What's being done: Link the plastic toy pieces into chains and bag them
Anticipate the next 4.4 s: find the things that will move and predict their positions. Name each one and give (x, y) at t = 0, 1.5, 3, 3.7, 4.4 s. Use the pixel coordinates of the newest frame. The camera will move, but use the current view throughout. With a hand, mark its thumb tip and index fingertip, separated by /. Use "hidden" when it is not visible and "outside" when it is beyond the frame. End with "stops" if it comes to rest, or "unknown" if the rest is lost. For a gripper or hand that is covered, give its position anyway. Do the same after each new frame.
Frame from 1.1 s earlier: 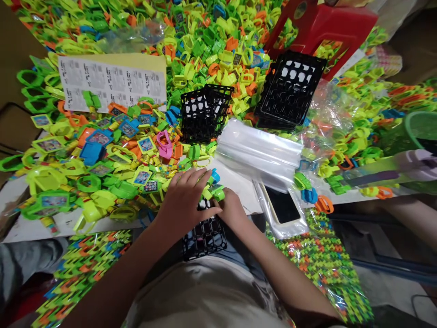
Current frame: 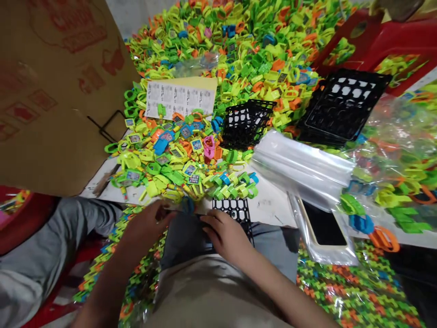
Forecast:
yellow toy watch: hidden (222, 222) (218, 201) (229, 191) (229, 191)
blue toy watch: hidden hidden (189, 206) (190, 212) (243, 219)
left hand: (175, 210)/(171, 208) (212, 203)/(216, 192) (196, 213)/(185, 212) (188, 219)/(183, 234) (208, 214)/(209, 217)
right hand: (209, 228)/(201, 219) (218, 220)/(214, 213) (213, 206)/(217, 208) (210, 230)/(205, 214) (232, 215)/(230, 210)

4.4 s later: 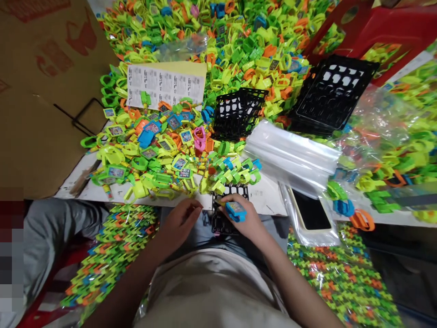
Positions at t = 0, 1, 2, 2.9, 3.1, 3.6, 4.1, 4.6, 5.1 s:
blue toy watch: (236, 211) (226, 206) (219, 195) (223, 192) stops
green toy watch: hidden hidden hidden (162, 181) (159, 190) (249, 189) (235, 183) (228, 177) (230, 182)
left hand: (200, 208)/(201, 211) (215, 195)/(213, 194) (222, 201)/(219, 195) (162, 187)/(164, 174) (167, 195)/(166, 182) (227, 192)/(230, 172) (231, 190)/(228, 177) (233, 179)/(233, 161) (195, 152)/(192, 146)
right hand: (224, 208)/(223, 203) (223, 209)/(218, 208) (224, 204)/(225, 193) (192, 233)/(201, 243) (189, 225)/(188, 207) (233, 191)/(231, 188) (229, 191)/(224, 191) (230, 190)/(225, 193) (237, 190)/(232, 185)

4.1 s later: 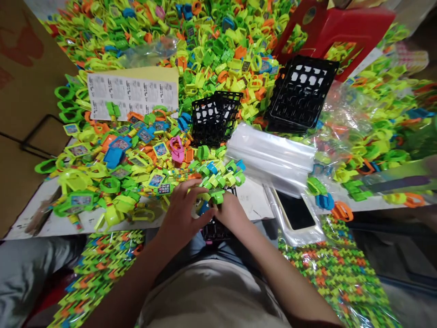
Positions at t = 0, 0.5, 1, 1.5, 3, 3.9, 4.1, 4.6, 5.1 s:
green toy watch: (218, 196) (210, 190) (212, 196) stops
pink toy watch: (177, 149) (177, 149) (177, 149) (178, 142) (224, 194) stops
orange toy watch: hidden hidden hidden hidden hidden hidden hidden (190, 145) (272, 204)
left hand: (212, 206)/(208, 192) (214, 192)/(212, 173) (170, 169)/(166, 162) (181, 145)/(178, 146) (220, 194)/(217, 187) (183, 159)/(182, 153) (186, 161)/(180, 155) (188, 172)/(182, 176) (220, 215)/(223, 211)
right hand: (215, 203)/(209, 203) (215, 202)/(210, 205) (221, 202)/(216, 197) (225, 215)/(218, 216) (220, 199)/(218, 200) (223, 201)/(220, 196) (231, 206)/(225, 204) (235, 215)/(229, 210) (244, 208)/(244, 205)

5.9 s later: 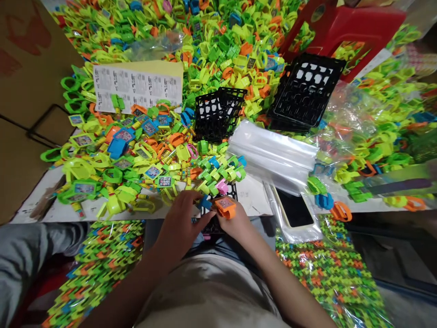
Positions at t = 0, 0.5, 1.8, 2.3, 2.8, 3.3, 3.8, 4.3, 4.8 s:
orange toy watch: (226, 209) (216, 202) (210, 199) stops
yellow toy watch: hidden hidden hidden (167, 193) (185, 199) (246, 209) (244, 194) (229, 189) (225, 183)
left hand: (208, 208)/(203, 197) (194, 202)/(198, 196) (215, 203)/(216, 180) (180, 206)/(174, 208) (169, 228)/(168, 240) (189, 235)/(197, 222) (225, 184)/(222, 164) (232, 192)/(222, 166) (227, 185)/(228, 165)
right hand: (217, 207)/(212, 209) (215, 208)/(208, 204) (211, 208)/(207, 199) (214, 210)/(213, 205) (184, 236)/(181, 227) (217, 216)/(216, 212) (228, 193)/(226, 189) (225, 194)/(221, 193) (225, 193)/(221, 197)

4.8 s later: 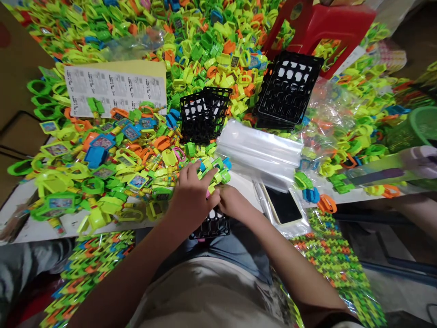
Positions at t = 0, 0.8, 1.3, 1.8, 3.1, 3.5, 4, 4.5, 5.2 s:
black plastic grid tray: (210, 213) (209, 211) (211, 214) (213, 210) (216, 214) (213, 216) (202, 221) (208, 211) (211, 204)
yellow toy watch: hidden (161, 187) (237, 189) (244, 195) (230, 183) stops
small white blister pack: hidden hidden hidden hidden (35, 320) (35, 320) (35, 320) (79, 283) (142, 252)
left hand: (215, 189)/(216, 168) (165, 179)/(159, 189) (203, 211)/(191, 216) (223, 185)/(224, 167) (235, 183)/(233, 165) (202, 192)/(192, 163) (189, 235)/(190, 211) (93, 293)/(89, 297) (151, 269)/(153, 262)
right hand: (215, 196)/(211, 200) (215, 193)/(213, 194) (221, 223)/(216, 210) (225, 190)/(223, 190) (225, 189)/(221, 193) (237, 185)/(236, 176) (225, 193)/(226, 186) (220, 193)/(224, 196) (205, 240)/(207, 244)

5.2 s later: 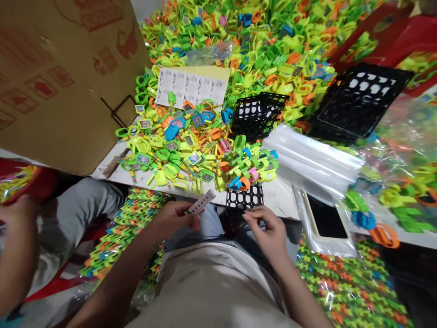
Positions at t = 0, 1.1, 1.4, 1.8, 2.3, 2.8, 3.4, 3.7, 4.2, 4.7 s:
small white blister pack: (201, 202) (230, 215) (264, 215) (279, 196) (277, 198) (273, 198) stops
left hand: (202, 219)/(200, 218) (230, 226)/(228, 230) (268, 223)/(267, 225) (298, 208)/(290, 200) (287, 213)/(286, 201) (280, 231)/(288, 220) (200, 213)/(194, 212) (138, 216)/(139, 218) (81, 235)/(79, 242) (82, 237)/(95, 232)
right hand: (246, 214)/(246, 218) (255, 213)/(261, 222) (304, 219)/(310, 232) (316, 225)/(321, 238) (296, 216)/(312, 232) (284, 217)/(304, 232) (195, 203)/(207, 208) (137, 216)/(148, 212) (83, 237)/(95, 222) (84, 233)/(89, 226)

